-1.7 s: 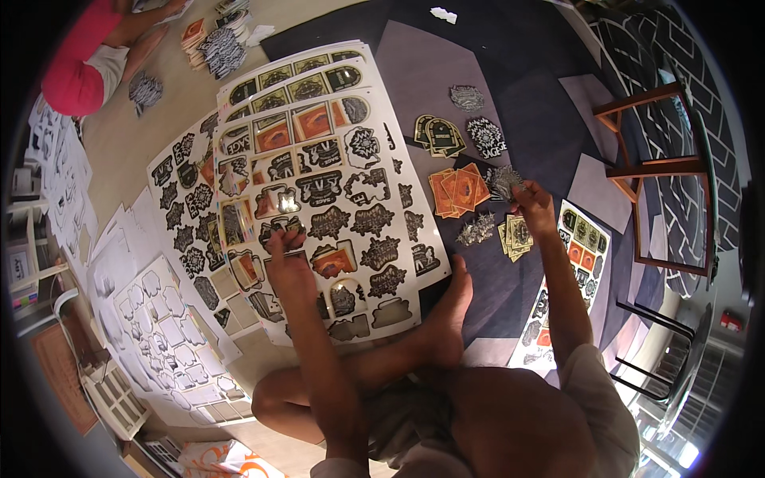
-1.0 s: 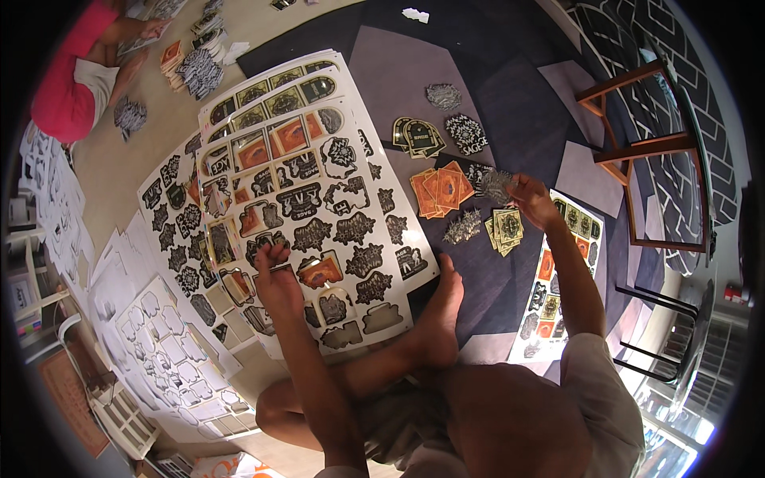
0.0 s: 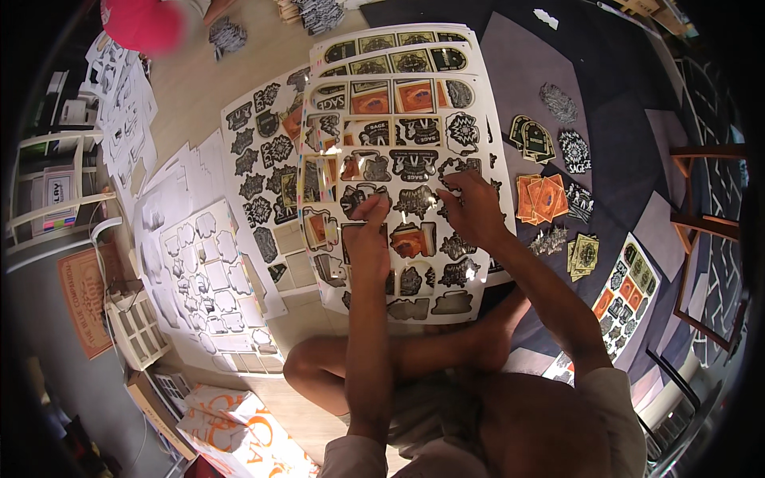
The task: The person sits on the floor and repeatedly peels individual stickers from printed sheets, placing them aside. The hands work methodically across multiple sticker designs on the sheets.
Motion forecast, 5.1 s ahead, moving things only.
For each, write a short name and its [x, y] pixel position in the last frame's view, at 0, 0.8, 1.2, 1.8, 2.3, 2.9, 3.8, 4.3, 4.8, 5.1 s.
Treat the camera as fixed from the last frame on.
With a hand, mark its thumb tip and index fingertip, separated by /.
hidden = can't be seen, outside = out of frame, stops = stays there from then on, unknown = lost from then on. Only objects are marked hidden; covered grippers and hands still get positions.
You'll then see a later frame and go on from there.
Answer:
large white die-cut sticker sheet: [402, 194] [393, 193] [391, 199] [389, 203] stops
black SAGE crest sticker: [414, 165] [404, 166] [399, 171] [397, 175] [395, 178] [391, 176] [396, 173] [395, 180] stops
black spiky lettered sticker: [416, 201] [411, 205] [406, 210] stops
left hand: [383, 202]/[378, 196] [390, 211]/[384, 208] [392, 212]/[387, 225] [383, 217]/[396, 207] [403, 219]/[398, 208] [396, 214]/[389, 209] [390, 210]/[394, 219] stops
right hand: [445, 193]/[448, 181] [432, 190]/[440, 169] [427, 198]/[426, 169] [425, 201]/[418, 174] [424, 207]/[421, 185] [416, 202]/[413, 184] [410, 223]/[410, 202] [407, 224]/[414, 217] stops

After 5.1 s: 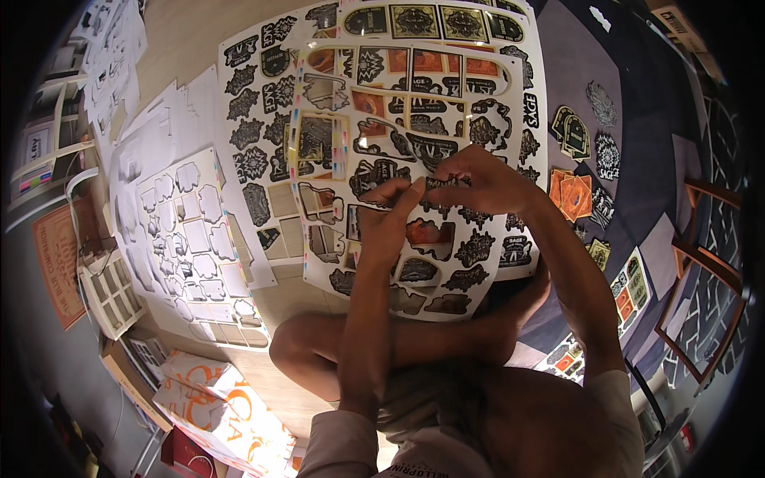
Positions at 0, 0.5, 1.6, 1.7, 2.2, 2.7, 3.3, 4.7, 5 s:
black spiky lettered sticker: [439, 190] [429, 192] [426, 191] stops
left hand: [419, 182]/[420, 188] [413, 180]/[416, 192] [429, 213]/[407, 191] [430, 215]/[406, 192] [427, 215]/[406, 192] [426, 213]/[407, 196] [420, 211]/[401, 188] [422, 212]/[403, 187] [422, 216]/[407, 189]
right hand: [434, 200]/[442, 192] [426, 194]/[430, 193] [425, 201]/[429, 182] [423, 199]/[426, 180] [417, 193]/[423, 180] [417, 195]/[423, 185] [414, 191]/[418, 194] [420, 195]/[424, 187] [418, 195]/[422, 174]

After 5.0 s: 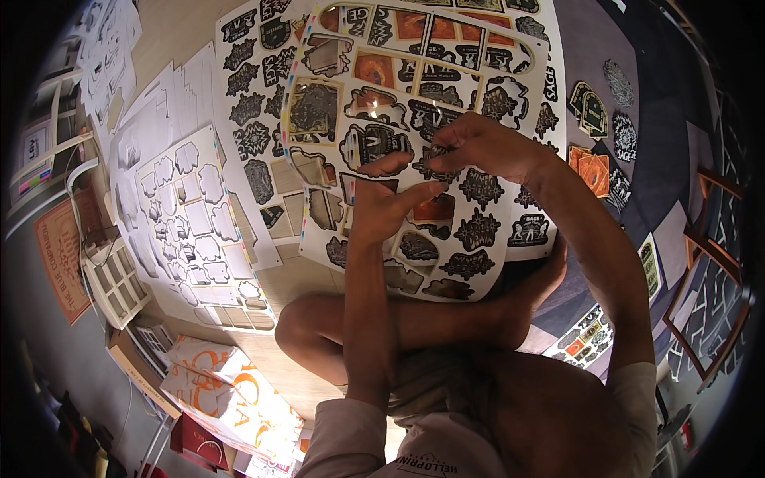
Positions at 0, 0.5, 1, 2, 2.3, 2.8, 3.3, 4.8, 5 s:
large white die-cut sticker sheet: [412, 147] [412, 147] [414, 147] [413, 144] [414, 139] [419, 136] [440, 124] [436, 129] [436, 130]
black SAGE crest sticker: [430, 118] [429, 119] [430, 120] [437, 109] [438, 105] [444, 109] [468, 92] [458, 101] [460, 100]
black spiky lettered sticker: [435, 165] [434, 166] [435, 166] [428, 156] [426, 152] [438, 160] [454, 140] [448, 149] [449, 148]
black spiky lettered sticker: [480, 186] [479, 188] [477, 191] hidden hidden [488, 182] [501, 168] [495, 180] [491, 176]
left hand: [434, 190]/[419, 162] [437, 191]/[422, 163] [437, 186]/[428, 163] [429, 179]/[419, 155] [437, 181]/[422, 151] [441, 185]/[418, 139] [358, 156]/[347, 144] [428, 90]/[425, 92] [429, 87]/[426, 97]
right hand: [430, 167]/[434, 146] [431, 163]/[429, 158] [433, 165]/[423, 161] [438, 160]/[436, 141] [437, 158]/[435, 139] [440, 98]/[454, 93] [466, 80]/[488, 77] [447, 88]/[458, 89] [451, 86]/[456, 85]

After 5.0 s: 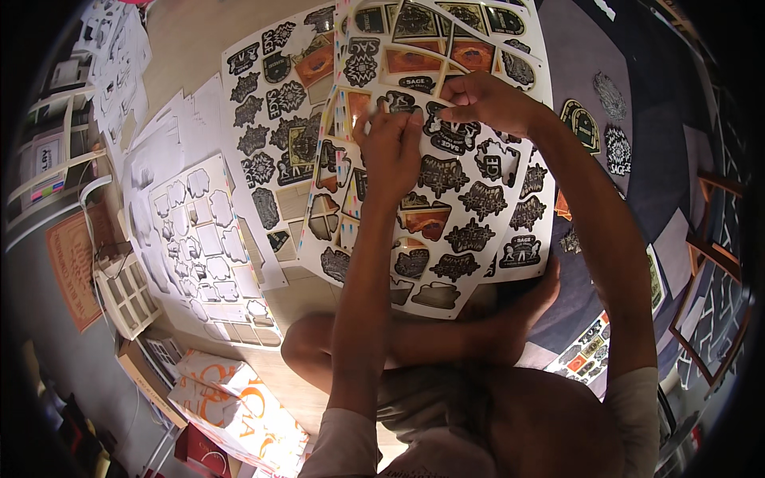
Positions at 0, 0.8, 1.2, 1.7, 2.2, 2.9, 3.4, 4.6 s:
large white die-cut sticker sheet: [428, 159] [428, 160] [430, 158] [435, 156] [434, 161] [446, 170] [452, 169] [421, 157]
black SAGE crest sticker: [451, 129] [455, 133] [455, 133] [460, 136] [462, 138] [479, 161] [599, 199] [616, 207]
left hand: [419, 118]/[418, 127] [437, 125]/[425, 132] [439, 129]/[428, 133] [447, 132]/[436, 133] [446, 128]/[431, 130] [458, 155]/[444, 151] [438, 237]/[430, 212] [383, 301]/[390, 299]
right hand: [441, 115]/[447, 113] [443, 106]/[445, 111] [440, 97]/[451, 105] [486, 119]/[479, 111] [469, 187]/[473, 165] [496, 171]/[499, 146] [603, 211]/[600, 208] [503, 195]/[511, 201]

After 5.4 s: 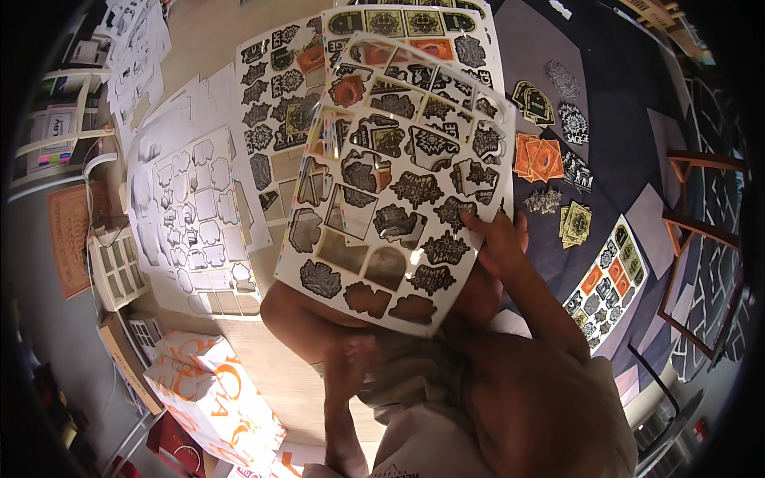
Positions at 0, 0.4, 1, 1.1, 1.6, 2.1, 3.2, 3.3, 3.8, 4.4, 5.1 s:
large white die-cut sticker sheet: [400, 179] [396, 170] [399, 160] [398, 161] [395, 157] [392, 159] [387, 158] [386, 157] [387, 154] [386, 158] [387, 161]
black spiky lettered sticker: [416, 189] [410, 176] [410, 163] [409, 161] [409, 152] [404, 155] [392, 153] [392, 152] [394, 152] [401, 153] [402, 154]
black spiky lettered sticker: [455, 213] [447, 202] [441, 176] [441, 175] [448, 172] [445, 172] [436, 167] [435, 167] [456, 166] [481, 166] hidden
left hand: [363, 335]/[366, 342] [412, 204]/[404, 192] [434, 151]/[424, 146] [435, 150]/[424, 146] [391, 160]/[387, 146] [420, 204]/[412, 192] [412, 200]/[405, 200] [410, 202]/[403, 201] [394, 163]/[373, 140] [398, 154]/[388, 158] [398, 152]/[385, 155]
right hand: [471, 208]/[465, 196] [456, 209]/[454, 192] [450, 180]/[446, 166] [453, 177]/[447, 167] [469, 171]/[479, 170] [470, 169]/[480, 170] [483, 145]/[471, 149] [489, 142]/[469, 146] [441, 149]/[416, 149] [474, 172]/[488, 151] [407, 199]/[399, 171]

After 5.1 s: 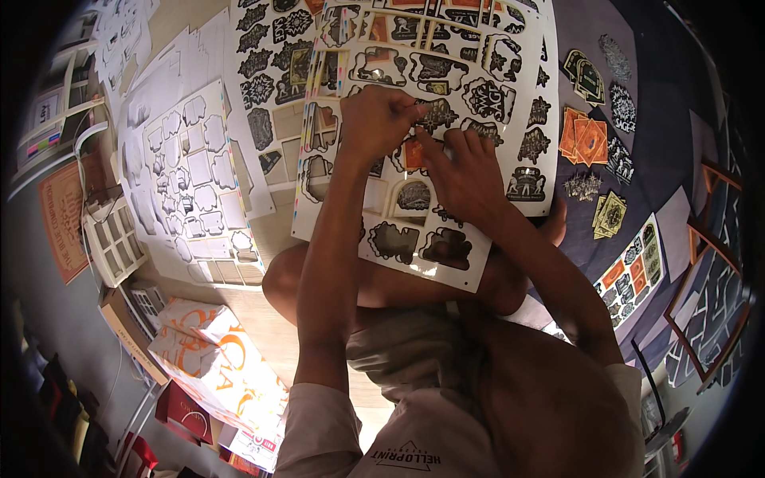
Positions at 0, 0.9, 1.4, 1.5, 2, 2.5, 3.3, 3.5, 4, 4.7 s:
large white die-cut sticker sheet: [412, 119] [414, 120] [416, 119] [416, 118] [415, 116] [385, 98] [269, 134] [276, 120] [279, 132] [332, 114]
black spiky lettered sticker: [435, 115] [435, 110] [436, 113] [434, 113] [432, 112] [362, 75] [264, 76] [238, 79] [245, 87] [273, 84]
left hand: [427, 110]/[410, 111] [435, 120]/[425, 102] [433, 122]/[423, 102] [436, 119]/[426, 100] [435, 115]/[422, 110] [350, 61]/[364, 64] [203, 93]/[236, 64] [216, 82]/[244, 57] [220, 84]/[244, 65] [258, 65]/[278, 64]
right hand: [434, 166]/[428, 133] [448, 164]/[443, 137] [450, 164]/[442, 136] [452, 163]/[449, 132] [452, 161]/[451, 131] [487, 139]/[494, 119] [442, 125]/[446, 111] [441, 124]/[442, 117] [439, 118]/[440, 108] [458, 103]/[458, 87]

